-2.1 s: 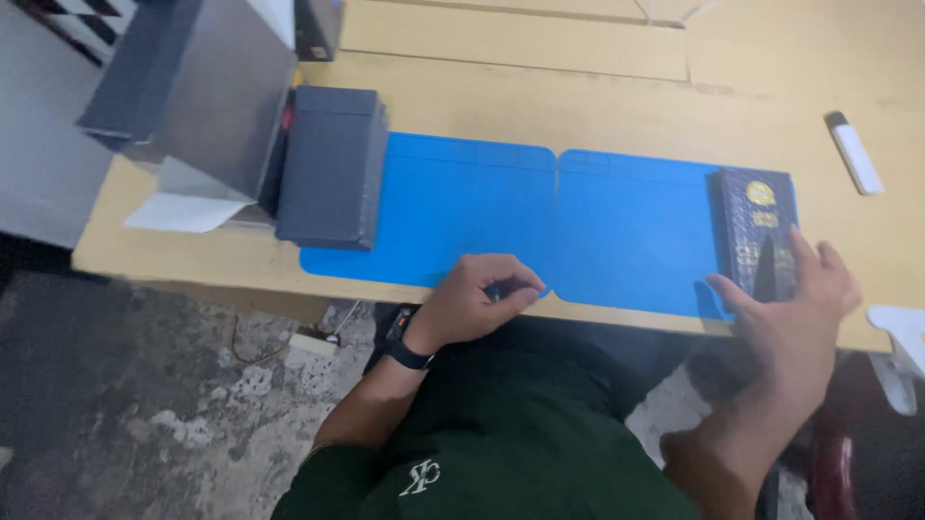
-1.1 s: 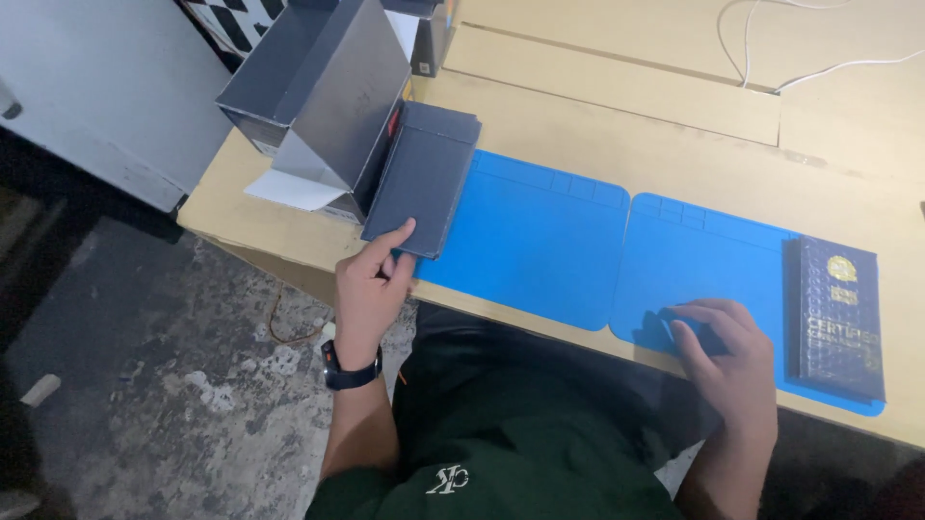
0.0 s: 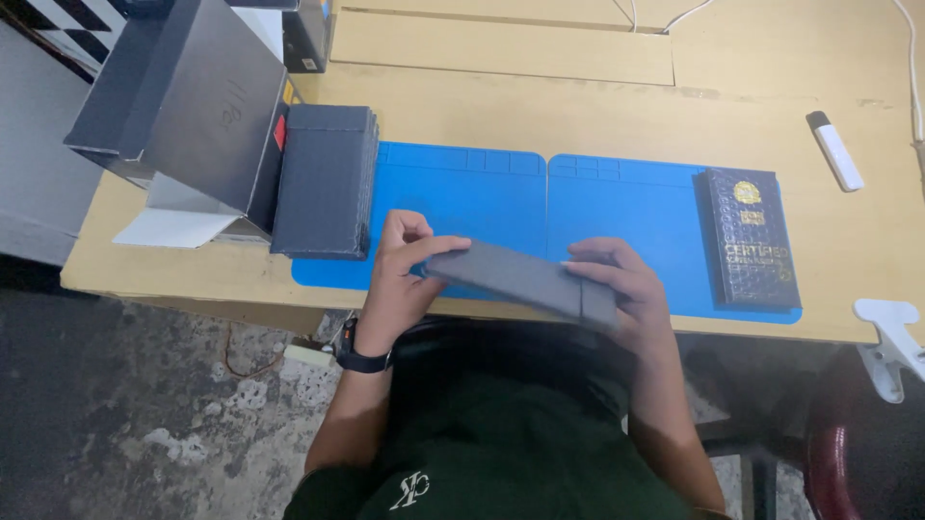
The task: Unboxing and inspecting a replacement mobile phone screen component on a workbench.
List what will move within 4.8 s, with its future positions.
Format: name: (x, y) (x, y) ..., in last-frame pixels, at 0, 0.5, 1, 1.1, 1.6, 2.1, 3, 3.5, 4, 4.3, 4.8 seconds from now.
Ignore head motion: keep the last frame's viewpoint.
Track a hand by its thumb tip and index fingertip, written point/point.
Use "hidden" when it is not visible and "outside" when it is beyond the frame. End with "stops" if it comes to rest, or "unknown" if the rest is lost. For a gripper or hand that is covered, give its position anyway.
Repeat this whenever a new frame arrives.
dark bubble-wrap sleeve: (520, 283) (516, 280) (503, 281) (499, 281) (497, 277) (505, 261) (505, 260) (530, 255) (518, 261) (519, 259) (493, 239)
left hand: (456, 250)/(468, 245) (456, 256)/(466, 250) (455, 255)/(459, 244) (450, 252)/(454, 243) (454, 252)/(454, 247) (438, 243)/(442, 242) (448, 265)/(447, 259) (491, 321)/(483, 224) (466, 287)/(474, 224) (468, 284)/(476, 226) (458, 277)/(451, 206)
right hand: (581, 305)/(566, 268) (571, 287)/(562, 263) (591, 326)/(555, 281) (599, 324)/(552, 282) (580, 280)/(562, 281) (621, 263)/(602, 265) (583, 269)/(573, 262) (596, 259)/(599, 260) (573, 271)/(568, 272) (581, 266)/(584, 276) (665, 247)/(661, 258)

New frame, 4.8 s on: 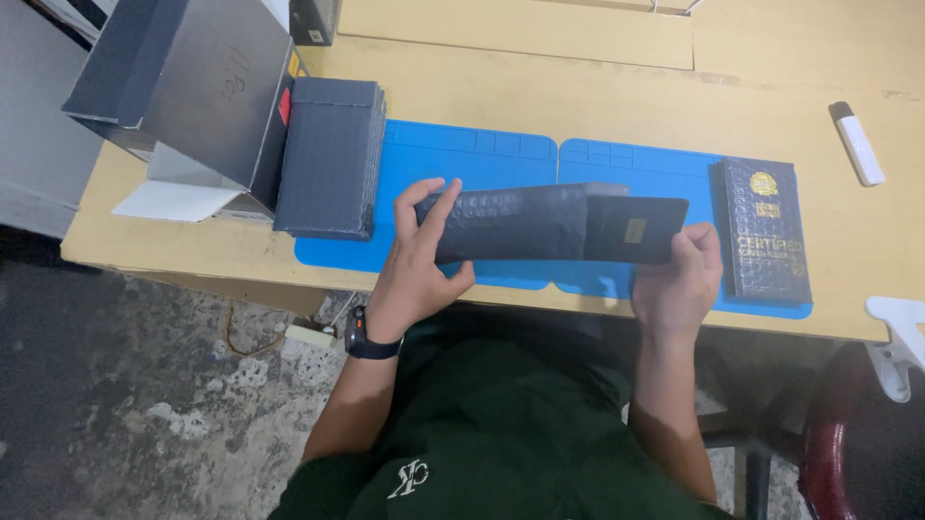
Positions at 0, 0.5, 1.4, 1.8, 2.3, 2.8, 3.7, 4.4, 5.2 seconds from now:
dark bubble-wrap sleeve: (506, 222) (491, 195) (510, 199) (519, 217) (522, 204) stops
black phone screen: (624, 228) (665, 200) (701, 190) (693, 193) (652, 207) (601, 234) (587, 226) (553, 197) (552, 199)
clear protective film with yellow sticker: hidden hidden hidden hidden hidden hidden hidden (563, 234) (545, 266)
left hand: (467, 260)/(463, 187) (473, 248)/(431, 165) (473, 210)/(491, 204) (495, 268)/(530, 255) (530, 290)/(536, 249) (526, 262)/(526, 265) (520, 266)/(523, 229) (470, 222)/(460, 182) (459, 221)/(454, 184)
right hand: (680, 237)/(676, 248) (736, 226)/(722, 236) (749, 236)/(752, 200) (752, 231)/(747, 189) (740, 217)/(710, 202) (688, 231)/(680, 233) (663, 240)/(667, 239) (617, 262)/(620, 262) (632, 266)/(631, 268)

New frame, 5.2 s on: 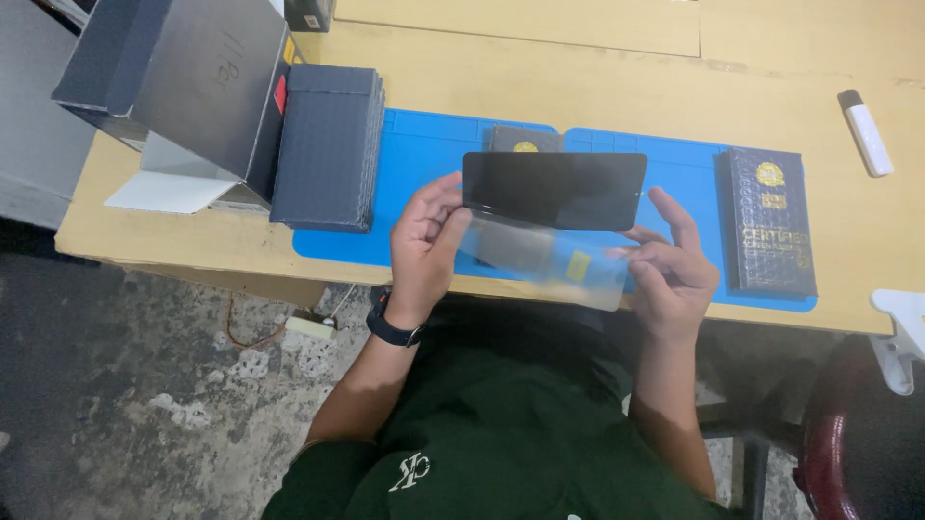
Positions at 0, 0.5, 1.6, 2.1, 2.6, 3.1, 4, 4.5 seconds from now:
black phone screen: (554, 191) (553, 197) (556, 201) (558, 202) (558, 202) (558, 201) (565, 216) (557, 232)
clear protective film with yellow sticker: (546, 260) (545, 263) (547, 263) (548, 263) (549, 260) (552, 256) (565, 218) (557, 234)
left hand: (459, 214)/(454, 175) (454, 217)/(453, 181) (457, 219)/(456, 184) (461, 216)/(460, 182) (463, 215)/(462, 181) (463, 213)/(462, 179) (466, 222)/(465, 189) (472, 235)/(485, 200)
right hand: (635, 260)/(634, 262) (634, 266)/(634, 265) (635, 268)/(633, 269) (635, 270)/(634, 270) (634, 268)/(633, 271) (638, 265)/(636, 267) (653, 242)/(653, 243) (649, 259)/(646, 256)

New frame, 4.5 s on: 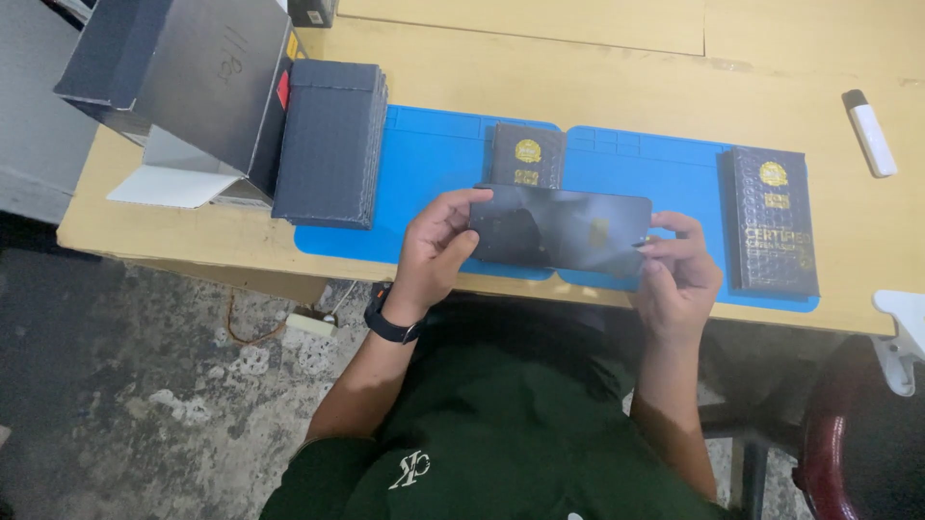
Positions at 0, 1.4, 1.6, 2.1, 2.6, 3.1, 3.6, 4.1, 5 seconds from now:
black phone screen: (559, 230) (563, 251) (564, 252) (563, 251) (564, 251) (565, 251) (561, 256) (545, 236) (556, 245)
clear protective film with yellow sticker: (559, 231) (569, 234) (569, 235) (569, 234) (569, 233) (571, 234) (566, 252) hidden hidden
left hand: (474, 231)/(487, 196) (483, 212)/(499, 205) (484, 216)/(500, 207) (485, 214)/(501, 204) (484, 215)/(500, 205) (485, 214)/(503, 205) (485, 217)/(500, 207) (456, 200)/(472, 192) (482, 215)/(491, 213)
right hand: (651, 257)/(648, 254) (668, 240)/(666, 248) (665, 239)/(668, 246) (663, 238)/(669, 246) (666, 234)/(668, 240) (669, 237)/(670, 245) (672, 234)/(673, 240) (638, 259)/(645, 263) (643, 252)/(644, 265)

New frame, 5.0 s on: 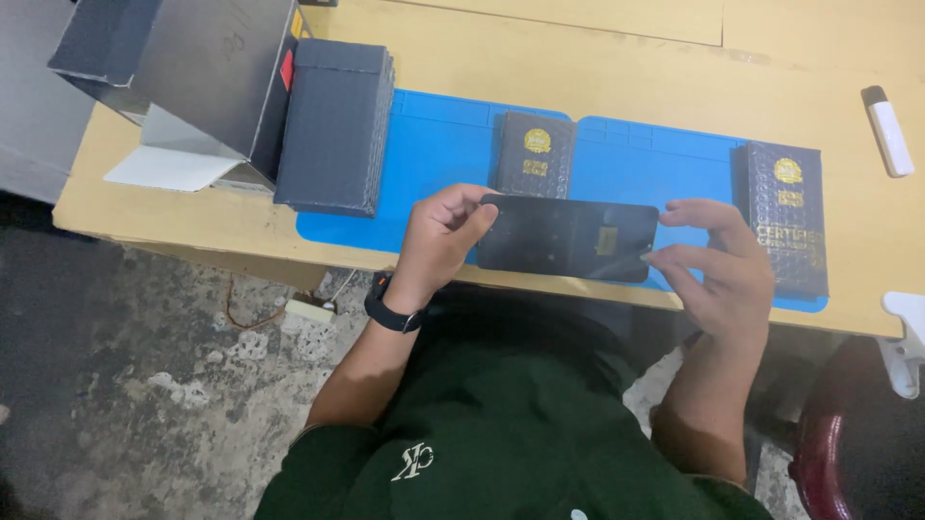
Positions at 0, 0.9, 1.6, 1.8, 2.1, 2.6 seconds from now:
black phone screen: (567, 238) (570, 241) (563, 178) (562, 178) (567, 172) (582, 204)
left hand: (492, 206)/(500, 204) (493, 211)/(503, 204) (488, 210)/(485, 192) (489, 210)/(487, 192) (485, 209)/(481, 193) (508, 230)/(502, 207)
right hand: (655, 248)/(656, 262) (670, 269)/(662, 283) (555, 266)/(580, 178) (593, 239)/(625, 162) (656, 219)/(681, 157) (632, 217)/(620, 183)

